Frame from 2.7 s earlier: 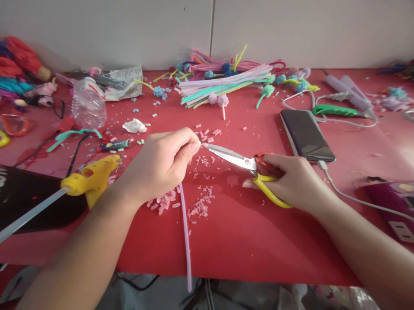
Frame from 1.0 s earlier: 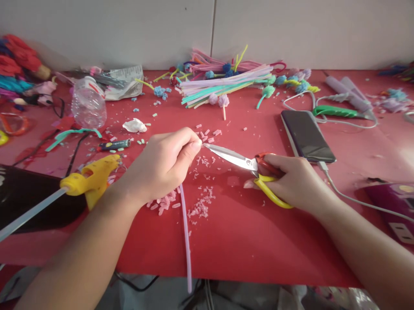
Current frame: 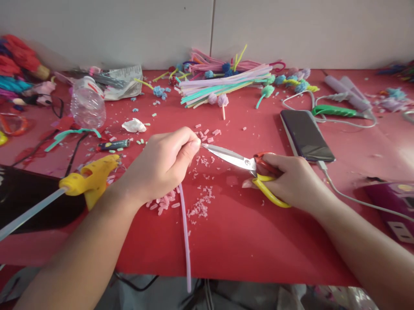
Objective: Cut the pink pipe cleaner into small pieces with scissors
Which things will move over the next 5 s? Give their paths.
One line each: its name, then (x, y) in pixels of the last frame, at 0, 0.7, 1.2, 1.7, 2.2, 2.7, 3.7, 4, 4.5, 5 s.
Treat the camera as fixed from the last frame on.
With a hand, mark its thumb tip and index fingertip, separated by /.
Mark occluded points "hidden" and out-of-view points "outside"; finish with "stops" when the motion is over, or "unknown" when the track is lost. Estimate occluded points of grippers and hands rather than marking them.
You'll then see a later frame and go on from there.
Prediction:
scissors with yellow and red handles: (249, 164) (249, 164) (249, 163) (249, 164) (251, 158) (252, 156) (262, 150) (261, 150) (261, 150) (262, 144)
short pink pipe cleaner piece: (202, 145) (201, 144) (201, 143) (201, 144) (184, 167) hidden hidden hidden hidden hidden
short pink pipe cleaner piece: hidden hidden hidden hidden (196, 130) (196, 130) (196, 130) (199, 125) (200, 125) (237, 167)
left hand: (197, 144)/(189, 159) (196, 143)/(190, 157) (195, 142)/(190, 158) (195, 142)/(190, 158) (178, 160)/(177, 171) (166, 161)/(176, 166) (192, 129)/(192, 131) (192, 130)/(192, 131) (190, 122)/(190, 126) (232, 166)/(228, 166)
right hand: (236, 181)/(280, 175) (238, 183)/(280, 175) (238, 183)/(279, 175) (237, 182)/(278, 175) (237, 176)/(278, 174) (236, 174)/(275, 174) (246, 168)/(288, 169) (246, 166)/(286, 169) (244, 166)/(286, 168) (234, 173)/(255, 172)

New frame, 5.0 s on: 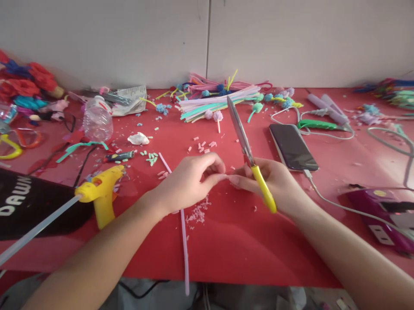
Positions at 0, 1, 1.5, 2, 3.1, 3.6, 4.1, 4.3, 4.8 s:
scissors with yellow and red handles: (250, 157) (253, 158) (249, 162) (246, 172) (247, 170) (244, 171) stops
short pink pipe cleaner piece: (228, 177) (229, 180) (221, 174) (200, 153) stops
left hand: (225, 176)/(221, 175) (227, 179)/(228, 183) (218, 172)/(220, 178) (195, 152)/(198, 160) (198, 153)/(198, 162) (197, 152)/(198, 161) (199, 155)/(197, 167) (196, 155)/(193, 167) (198, 155)/(194, 169)
right hand: (226, 182)/(246, 181) (229, 184)/(251, 179) (229, 181)/(255, 183) (236, 190)/(268, 185) (235, 189)/(270, 184) stops

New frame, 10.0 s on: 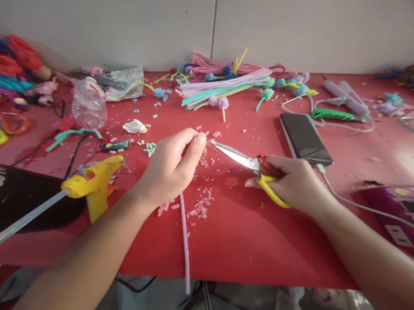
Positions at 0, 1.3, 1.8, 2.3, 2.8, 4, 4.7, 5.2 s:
short pink pipe cleaner piece: (209, 142) (208, 142) (209, 142) (208, 142) (207, 143) (208, 142) (181, 167) hidden
left hand: (205, 137)/(197, 159) (203, 136)/(197, 159) (203, 136)/(197, 160) (202, 134)/(197, 159) (202, 135)/(195, 161) (202, 134)/(194, 160) (176, 162)/(158, 178) (177, 161)/(155, 176)
right hand: (239, 181)/(281, 177) (240, 183)/(279, 178) (239, 183)/(281, 177) (240, 183)/(281, 178) (239, 180)/(280, 177) (240, 183)/(279, 178) (239, 174)/(278, 175) (249, 182)/(283, 179)

